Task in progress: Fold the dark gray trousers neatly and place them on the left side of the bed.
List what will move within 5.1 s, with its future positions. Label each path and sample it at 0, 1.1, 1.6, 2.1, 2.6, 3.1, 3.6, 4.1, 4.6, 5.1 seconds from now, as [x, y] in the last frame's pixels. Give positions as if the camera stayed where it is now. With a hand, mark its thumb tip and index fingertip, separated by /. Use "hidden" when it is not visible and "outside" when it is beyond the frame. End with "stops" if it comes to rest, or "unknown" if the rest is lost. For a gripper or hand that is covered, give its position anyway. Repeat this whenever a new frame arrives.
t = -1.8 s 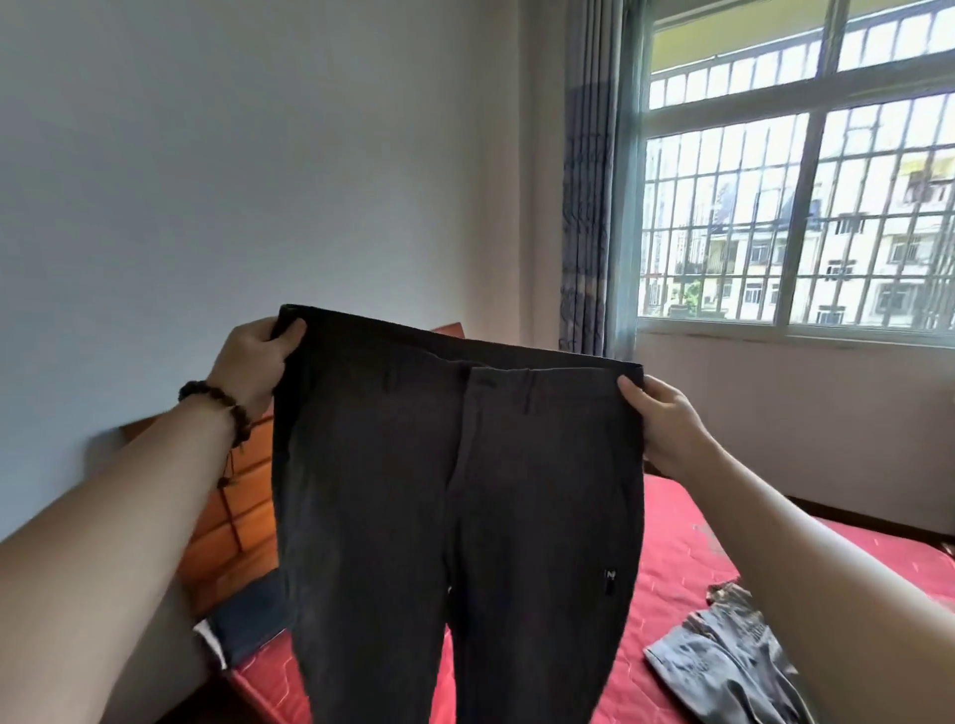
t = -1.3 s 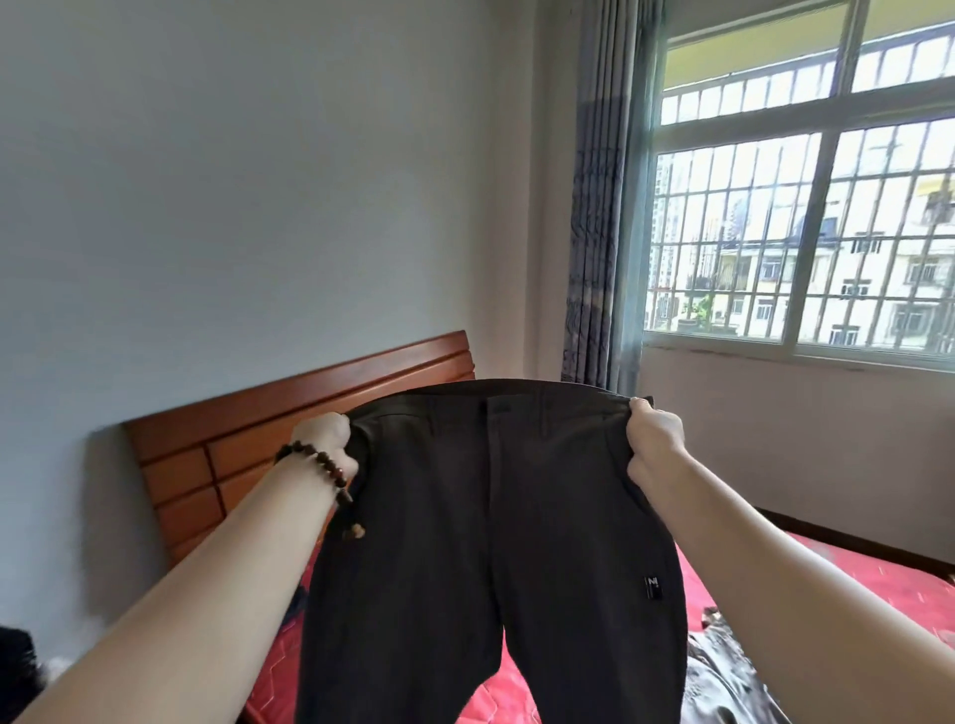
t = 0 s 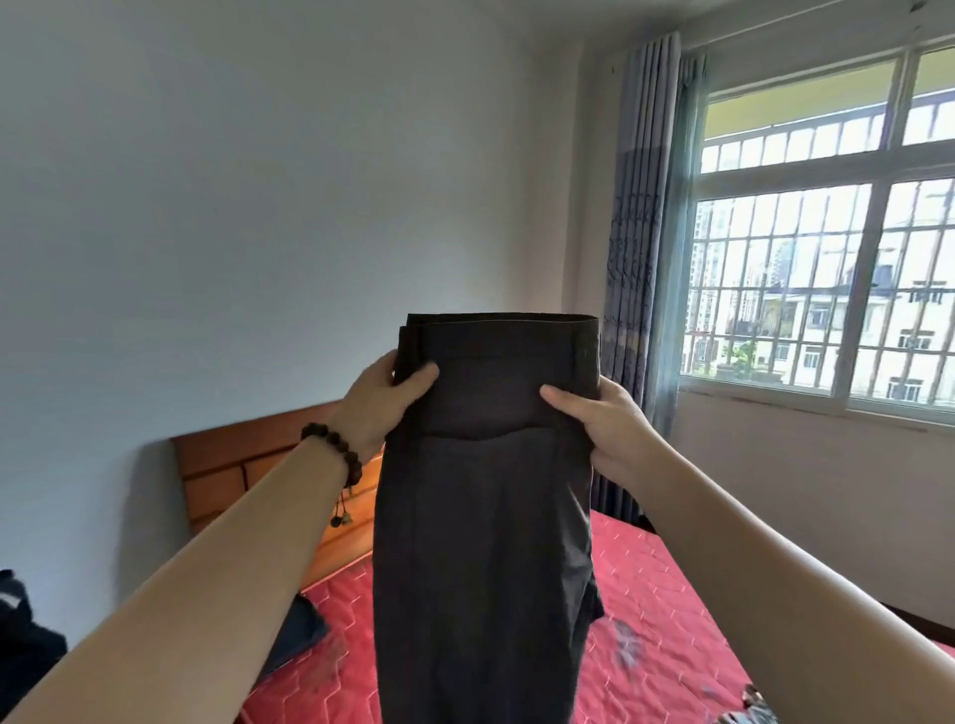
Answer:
dark gray trousers: [485, 530] [556, 618] outside outside outside outside outside outside stops
left hand: [438, 362]/[438, 352] [450, 421]/[474, 421] [541, 508]/[545, 483] [572, 551]/[573, 546] [567, 555]/[568, 556] [580, 586]/[575, 593] [604, 690]/[602, 664] [605, 687]/[603, 662] outside/[597, 699] outside
right hand: [540, 394]/[539, 379] [652, 431]/[641, 423] [748, 526]/[738, 518] [696, 572]/[694, 564] [647, 571]/[647, 566] [643, 602]/[647, 607] [610, 684]/[616, 665] [612, 687]/[619, 668] outside/[615, 713] outside

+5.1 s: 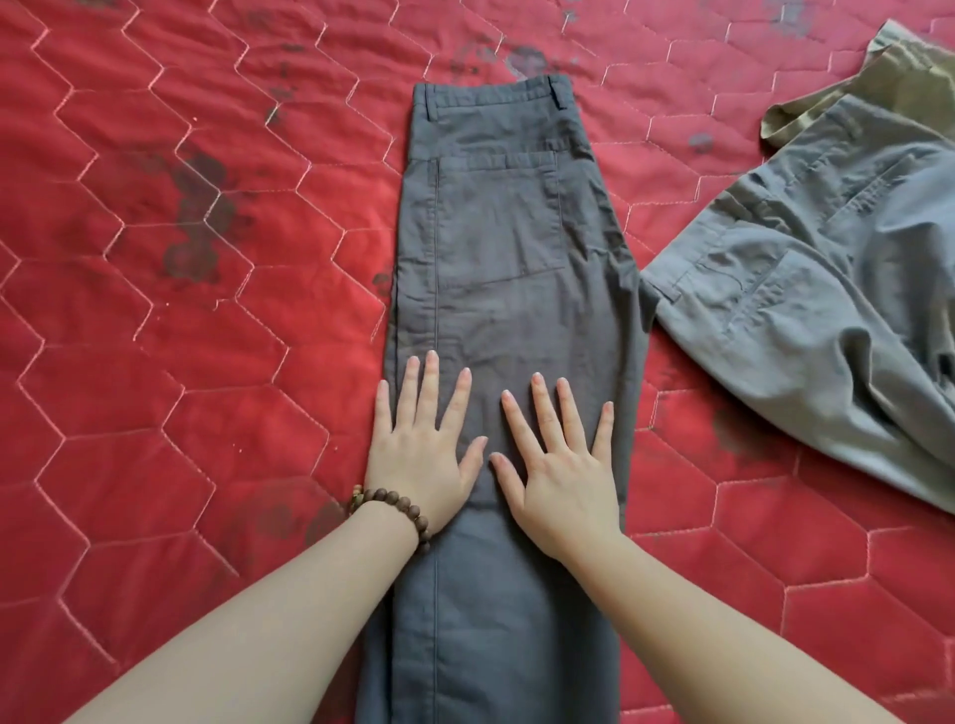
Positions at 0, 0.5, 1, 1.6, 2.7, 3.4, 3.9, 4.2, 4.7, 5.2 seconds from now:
dark gray trousers: [504, 388] [504, 388] [504, 388] [510, 384] [490, 381] [494, 410] [504, 424] [496, 420] [478, 399] [470, 441]
left hand: [480, 435]/[459, 368] [461, 616]/[450, 535] outside outside outside [363, 569]/[354, 551] [356, 515]/[343, 515] [353, 617]/[330, 652] outside outside
right hand: [498, 454]/[510, 394] [478, 593]/[494, 525] outside/[545, 718] outside outside [541, 618]/[553, 599] [547, 538]/[571, 538] [521, 641]/[547, 683] outside outside

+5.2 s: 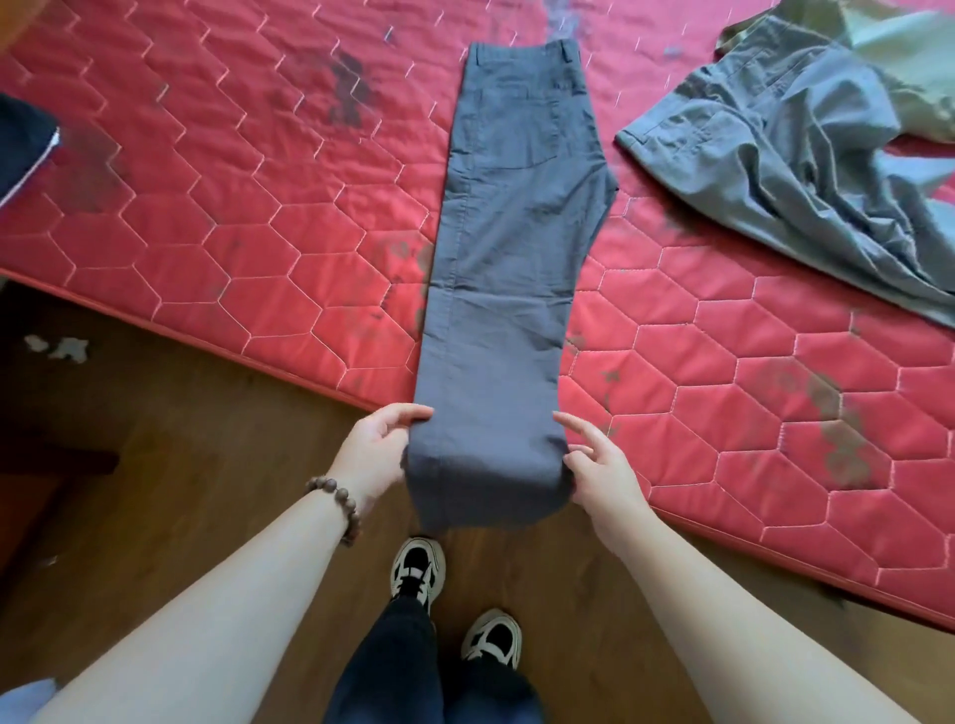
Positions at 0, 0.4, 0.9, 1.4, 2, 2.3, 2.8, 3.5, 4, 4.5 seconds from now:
dark gray trousers: [504, 284] [516, 222] [520, 216] [519, 231] [520, 234] [517, 233] [518, 222] [522, 218] [525, 196] [528, 194]
left hand: [401, 436]/[433, 409] [422, 309]/[447, 304] [466, 166]/[465, 171] [466, 167]/[464, 150] [464, 134]/[474, 156] [482, 112]/[476, 124] [487, 92]/[482, 106] [455, 118]/[474, 166] [437, 201]/[454, 256] [467, 208]/[468, 206]
right hand: [570, 459]/[548, 413] [603, 347]/[573, 336] [559, 169]/[563, 171] [543, 169]/[561, 176] [563, 66]/[561, 91] [545, 128]/[565, 140] [559, 98]/[560, 104] [560, 127]/[561, 149] [560, 249]/[569, 254] [566, 224]/[568, 212]

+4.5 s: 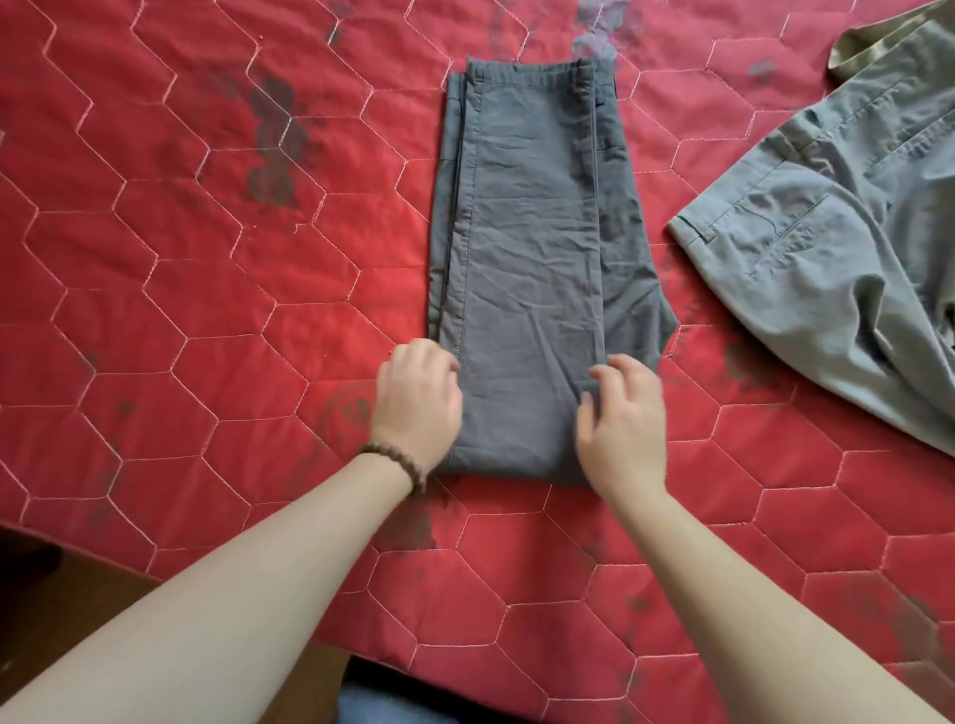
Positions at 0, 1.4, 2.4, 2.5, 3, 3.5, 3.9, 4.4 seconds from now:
dark gray trousers: [537, 284] [532, 302] [532, 302] [532, 302] [532, 302] [527, 340] [545, 276] [541, 265]
left hand: [448, 377]/[451, 366] [521, 135]/[527, 92] [504, 355]/[503, 303] [494, 379]/[496, 327] [398, 347]/[462, 326] [440, 355]/[491, 339] [472, 268]/[479, 282] [429, 216]/[424, 213]
right hand: [592, 398]/[595, 374] [532, 135]/[543, 92] [539, 346]/[548, 300] [547, 384]/[554, 335] [684, 364]/[626, 319] [626, 362]/[580, 352] [618, 302]/[614, 314] [646, 256]/[657, 258]

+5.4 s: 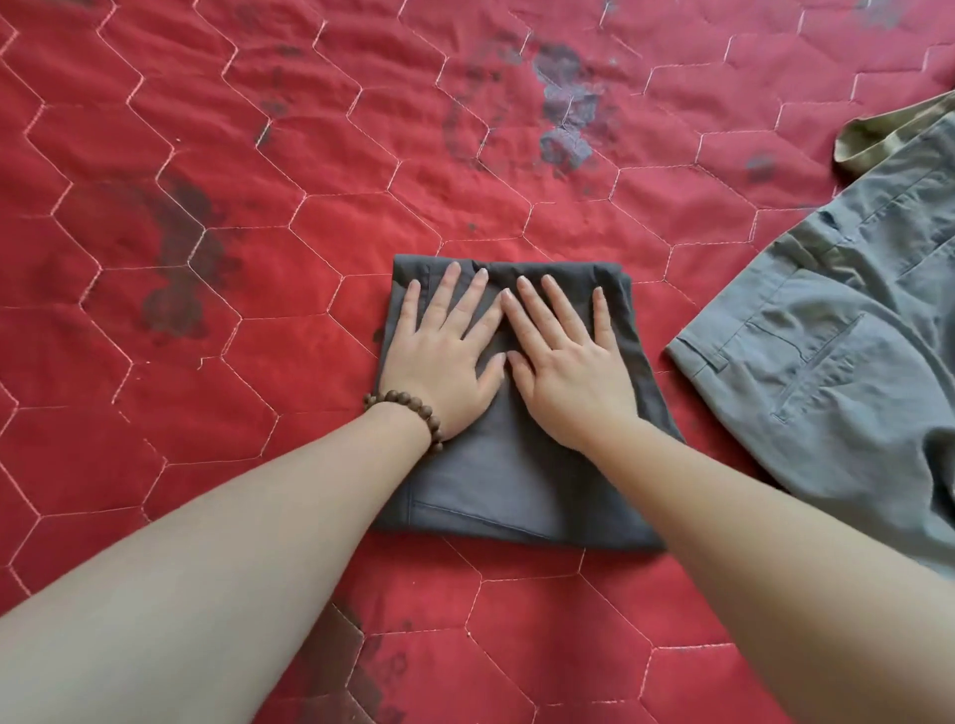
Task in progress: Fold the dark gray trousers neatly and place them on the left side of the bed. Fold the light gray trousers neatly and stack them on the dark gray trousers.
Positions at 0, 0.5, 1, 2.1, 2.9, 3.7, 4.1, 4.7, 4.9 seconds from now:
dark gray trousers: [515, 403] [515, 412] [344, 440] [332, 418] stops
light gray trousers: [851, 343] [851, 343] [851, 343] [851, 343] outside outside hidden hidden hidden
left hand: [502, 355]/[500, 292] [466, 426]/[452, 371] [289, 466]/[268, 410] [725, 516]/[751, 429] [738, 537]/[776, 497] unknown
right hand: [511, 352]/[514, 292] [555, 449]/[581, 380] [377, 470]/[397, 396] [833, 539]/[880, 448] [816, 592]/[801, 530] unknown

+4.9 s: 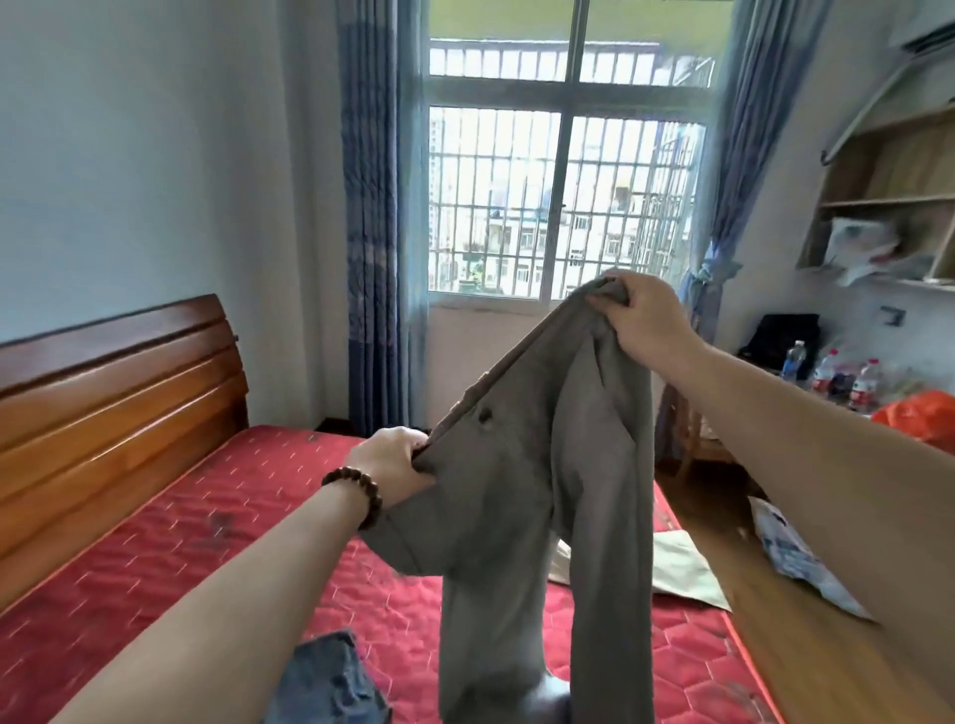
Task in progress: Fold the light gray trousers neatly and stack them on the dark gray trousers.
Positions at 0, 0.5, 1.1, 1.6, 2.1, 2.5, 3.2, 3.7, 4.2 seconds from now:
light gray trousers: [537, 500] [521, 471] [445, 455] [425, 467] [381, 420] [339, 472] outside outside [408, 605]
left hand: [435, 477]/[428, 471] [360, 366]/[361, 364] [398, 291]/[406, 307] [399, 279]/[401, 276] [294, 288]/[317, 290] [256, 265]/[262, 264] outside [256, 543]/[234, 498] [377, 499]/[370, 487]
right hand: [591, 293]/[582, 295] [676, 286]/[672, 293] [505, 286]/[499, 296] [493, 238]/[511, 235] [439, 208]/[456, 199] [456, 330]/[466, 308] [485, 487]/[481, 480] [560, 555]/[560, 537] [476, 497]/[473, 486]

